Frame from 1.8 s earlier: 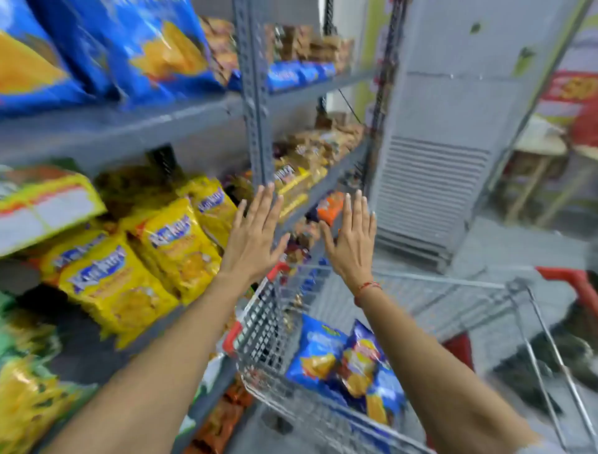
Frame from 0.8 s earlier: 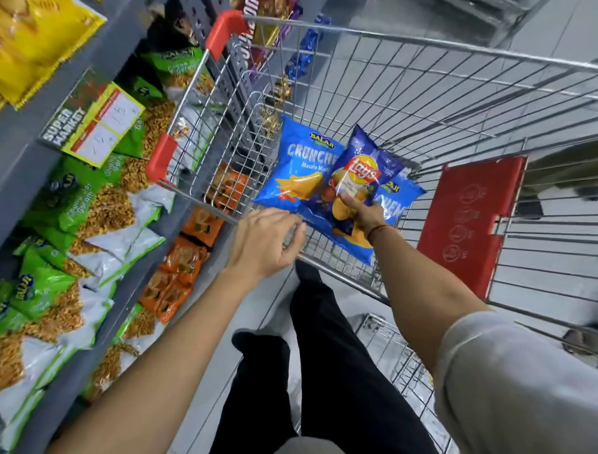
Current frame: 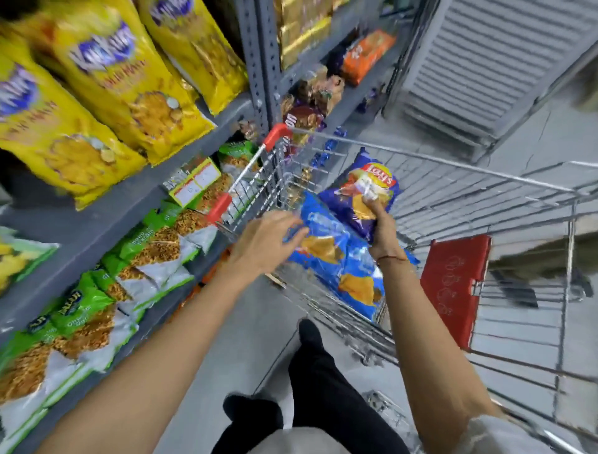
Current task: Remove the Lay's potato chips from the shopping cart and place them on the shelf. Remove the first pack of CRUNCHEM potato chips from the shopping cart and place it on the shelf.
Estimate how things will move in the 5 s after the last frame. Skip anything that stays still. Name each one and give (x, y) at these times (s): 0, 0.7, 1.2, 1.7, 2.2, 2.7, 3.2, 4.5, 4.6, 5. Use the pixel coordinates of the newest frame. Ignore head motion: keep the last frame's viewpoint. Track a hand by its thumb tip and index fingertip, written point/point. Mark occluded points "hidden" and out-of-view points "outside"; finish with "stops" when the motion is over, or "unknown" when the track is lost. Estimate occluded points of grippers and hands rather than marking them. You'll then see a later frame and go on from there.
blue Balaji Crunchem chips bag: (320, 236) (320, 236) (320, 236) (320, 236) (320, 236) (320, 236) (322, 226) (327, 193) (331, 173) (293, 16)

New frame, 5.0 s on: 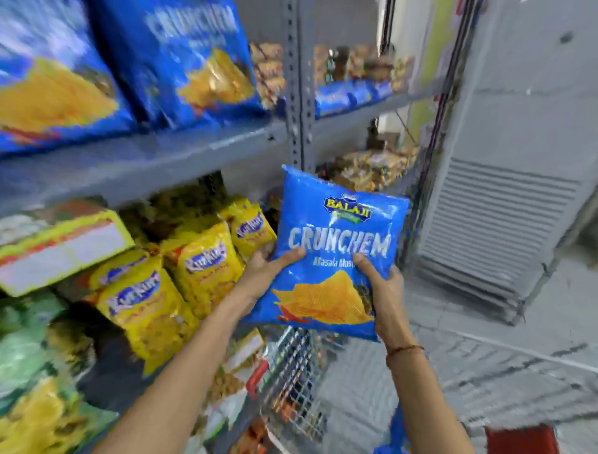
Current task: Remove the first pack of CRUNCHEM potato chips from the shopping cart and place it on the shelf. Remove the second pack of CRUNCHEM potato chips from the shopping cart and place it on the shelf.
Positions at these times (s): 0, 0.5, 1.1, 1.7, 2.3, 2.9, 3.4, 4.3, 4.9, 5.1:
blue Balaji Crunchem chips bag: (333, 256) hidden outside hidden hidden hidden hidden hidden hidden hidden
blue Balaji Crunchem chips bag: (396, 435) (396, 435) (396, 435) (396, 435) (396, 435) outside (416, 449) (373, 293) (26, 49) outside
left hand: (304, 253)/(302, 246) (45, 46)/(53, 44) outside outside (360, 341)/(356, 329) outside/(379, 419) outside/(391, 448) (362, 314)/(343, 303) outside outside
right hand: (350, 258)/(355, 250) (171, 43)/(173, 25) (55, 17)/(85, 24) (177, 82)/(196, 87) (406, 351)/(413, 357) outside (425, 452)/outside (383, 284)/(384, 287) (54, 9)/(93, 28) unknown

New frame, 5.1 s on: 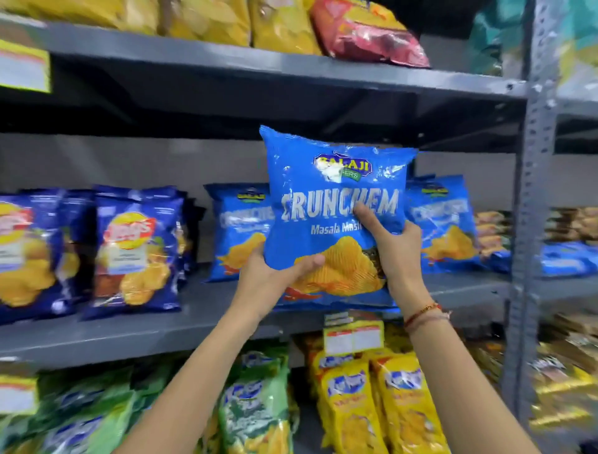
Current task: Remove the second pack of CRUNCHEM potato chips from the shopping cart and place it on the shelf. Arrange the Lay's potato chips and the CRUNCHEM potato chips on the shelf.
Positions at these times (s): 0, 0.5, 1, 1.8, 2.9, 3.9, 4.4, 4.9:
dark blue Lay's chips bag: (133, 254) (133, 254) (133, 254) (149, 254) (119, 255) stops
blue Balaji Crunchem chips bag: (346, 230) (346, 230) (346, 230) (346, 230) (346, 230) (346, 230) (346, 230) (376, 228)
blue Balaji Crunchem chips bag: (336, 223) (256, 225) (257, 239) (252, 241) (252, 241) (256, 234) stops
left hand: (328, 261)/(309, 243) (250, 251)/(229, 243) (243, 260)/(208, 242) (104, 312)/(94, 274) (198, 242)/(174, 214) (251, 250)/(223, 235) (299, 229)/(281, 202) (358, 229)/(323, 241)
right hand: (354, 202)/(358, 212) (274, 209)/(289, 206) (277, 224)/(297, 224) (141, 309)/(164, 252) (269, 224)/(289, 213) (267, 225)/(282, 225) (335, 222)/(356, 203) (376, 234)/(390, 231)

